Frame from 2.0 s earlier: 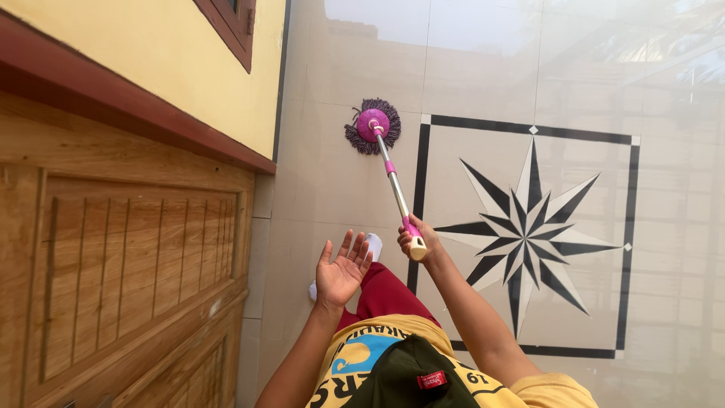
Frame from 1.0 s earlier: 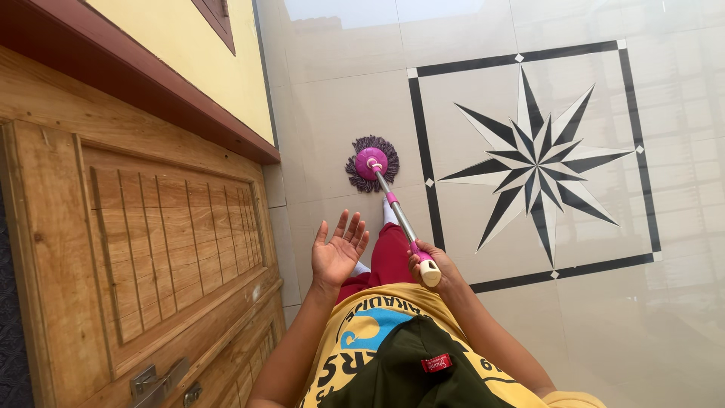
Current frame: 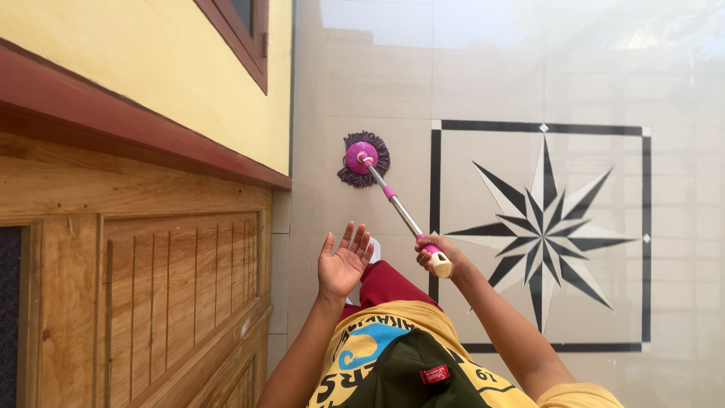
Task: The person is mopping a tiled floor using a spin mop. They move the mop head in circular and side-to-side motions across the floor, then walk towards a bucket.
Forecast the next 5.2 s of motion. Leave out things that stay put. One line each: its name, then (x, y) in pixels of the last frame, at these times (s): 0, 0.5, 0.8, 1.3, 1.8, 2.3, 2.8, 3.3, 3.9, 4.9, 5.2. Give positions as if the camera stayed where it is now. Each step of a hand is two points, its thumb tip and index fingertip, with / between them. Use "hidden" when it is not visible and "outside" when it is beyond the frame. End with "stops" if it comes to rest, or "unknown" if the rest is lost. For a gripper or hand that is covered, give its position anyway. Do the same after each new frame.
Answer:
pink spin mop: (389, 192) (374, 151) (366, 156) (351, 202) (343, 266) (336, 269) (319, 211) (302, 153) (302, 154) (288, 300) (286, 315)
left hand: (330, 234)/(350, 225) (321, 227)/(338, 214) (317, 237)/(335, 224) (282, 283)/(301, 270) (260, 311)/(280, 302) (262, 306)/(281, 297) (254, 253)/(272, 242) (251, 222)/(269, 210) (250, 232)/(266, 217) (235, 352)/(254, 340) (242, 353)/(260, 343)
right hand: (419, 241)/(422, 247) (416, 184)/(416, 198) (404, 191)/(403, 206) (378, 241)/(375, 260) (370, 311)/(366, 327) (357, 327)/(359, 327) (346, 266)/(350, 267) (334, 201)/(337, 201) (332, 194)/(330, 212) (307, 339)/(307, 357) (306, 363)/(307, 365)

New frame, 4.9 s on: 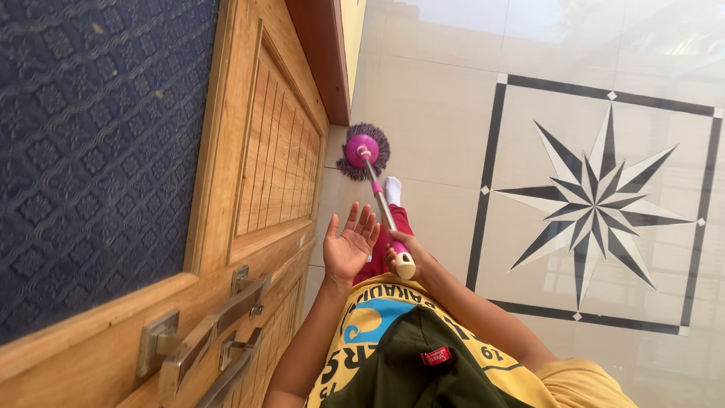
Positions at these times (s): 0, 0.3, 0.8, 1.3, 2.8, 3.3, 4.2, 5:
pink spin mop: (376, 187) (376, 199) (384, 158) (395, 96) (420, 136) (432, 200) (456, 145) (468, 88)
left hand: (334, 215)/(355, 205) (340, 218)/(360, 209) (344, 179)/(364, 170) (352, 122)/(372, 110) (348, 159)/(369, 150) (359, 196)/(381, 192) (414, 158)/(437, 152) (426, 145)/(447, 136)
right hand: (390, 229)/(390, 244) (391, 248)/(391, 250) (402, 208)/(403, 209) (414, 146)/(415, 147) (433, 186)/(433, 190) (443, 249)/(440, 252) (466, 197)/(471, 199) (481, 132)/(483, 136)

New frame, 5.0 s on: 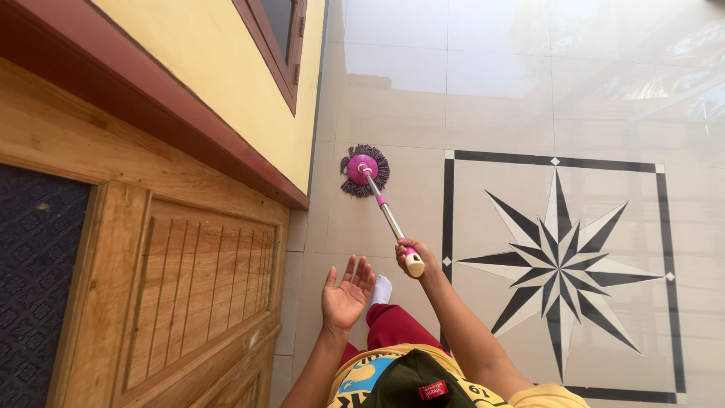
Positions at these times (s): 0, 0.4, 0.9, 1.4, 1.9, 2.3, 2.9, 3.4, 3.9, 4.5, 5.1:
pink spin mop: (381, 201) (382, 233) (390, 301) (396, 330) (407, 308) (437, 255) (453, 223) (448, 265) (444, 325) (442, 348) (472, 299)
left hand: (334, 267)/(352, 258) (329, 293)/(350, 286) (319, 330)/(340, 329) (322, 341)/(344, 344) (347, 321)/(369, 322) (384, 284)/(405, 284) (396, 279)/(417, 273) (376, 313)/(397, 309) (363, 343)/(384, 344) (369, 345)/(391, 348) (424, 305)/(447, 307)
right hand: (398, 239)/(399, 243) (399, 276)/(398, 281) (399, 354)/(397, 359) (399, 382)/(396, 387) (405, 361)/(409, 367) (439, 303)/(442, 307) (463, 267)/(462, 271) (456, 309)/(451, 313) (447, 379)/(442, 380) (434, 399)/(438, 406) (471, 356)/(476, 361)

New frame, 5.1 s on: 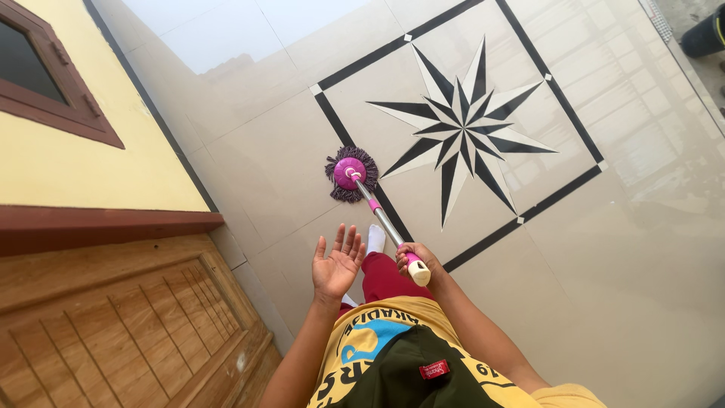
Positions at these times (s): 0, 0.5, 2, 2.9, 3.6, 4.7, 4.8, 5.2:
pink spin mop: (374, 204) (368, 159) (389, 237) (390, 200) (404, 110) (436, 158) (435, 162) (431, 168)
left hand: (322, 238)/(342, 226) (331, 207)/(349, 195) (326, 273)/(349, 268) (332, 234)/(354, 229) (373, 161)/(393, 152) (381, 175)/(402, 172) (380, 177)/(402, 175) (380, 171)/(402, 169)
right hand: (400, 250)/(405, 251) (395, 204)/(398, 205) (408, 287)/(405, 289) (405, 242)/(410, 245) (425, 154)/(429, 156) (452, 204)/(450, 208) (451, 207)/(448, 211) (436, 217)/(441, 220)

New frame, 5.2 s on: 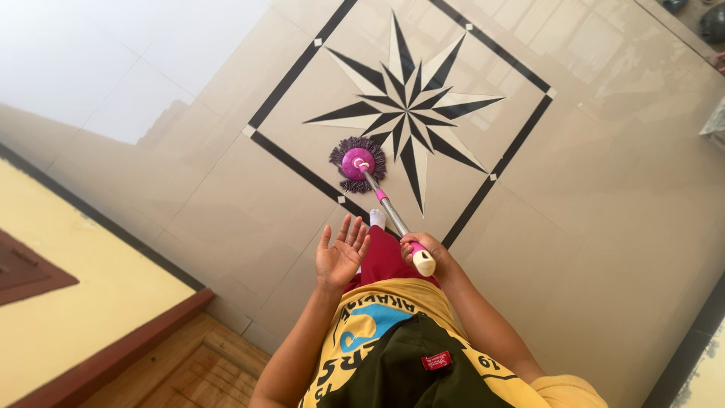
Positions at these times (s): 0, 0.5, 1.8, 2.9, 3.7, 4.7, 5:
pink spin mop: (379, 194) (371, 150) (374, 71) (400, 154) (400, 79) (370, 10) (387, 32)
left hand: (328, 227)/(348, 218) (330, 197)/(349, 188) (351, 132)/(369, 119) (337, 175)/(358, 167) (347, 113)/(365, 101) (361, 70)/(375, 54) (366, 81)/(382, 66)
right hand: (403, 239)/(408, 241) (397, 189)/(401, 189) (408, 105)/(406, 110) (419, 190)/(420, 197) (430, 121)/(435, 120) (413, 35)/(413, 40) (431, 60)/(429, 67)

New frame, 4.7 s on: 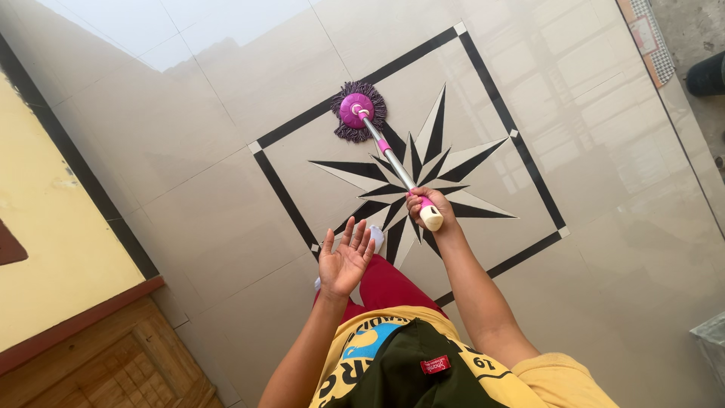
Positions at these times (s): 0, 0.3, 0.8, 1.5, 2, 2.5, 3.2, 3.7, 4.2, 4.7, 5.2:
pink spin mop: (383, 145) (390, 174) (397, 256) (377, 280) (338, 224) (297, 180) (270, 207) (282, 280) (283, 315) (269, 269) (247, 219)
left hand: (330, 231)/(351, 221) (329, 246)/(351, 238) (318, 301)/(342, 297) (304, 315)/(326, 312) (288, 276)/(308, 268) (276, 259)/(293, 246) (252, 296)/(266, 281) (241, 340)/(257, 329) (230, 353)/(247, 341) (234, 325)/(249, 313) (219, 306)/(231, 290)
right hand: (414, 189)/(412, 194) (420, 221)/(416, 226) (413, 308)/(409, 311) (388, 332)/(389, 337) (361, 274)/(364, 279) (332, 227)/(336, 229) (307, 255)/(310, 256) (317, 328)/(319, 332) (311, 357)/(314, 356) (302, 310)/(307, 309) (284, 250)/(287, 253)

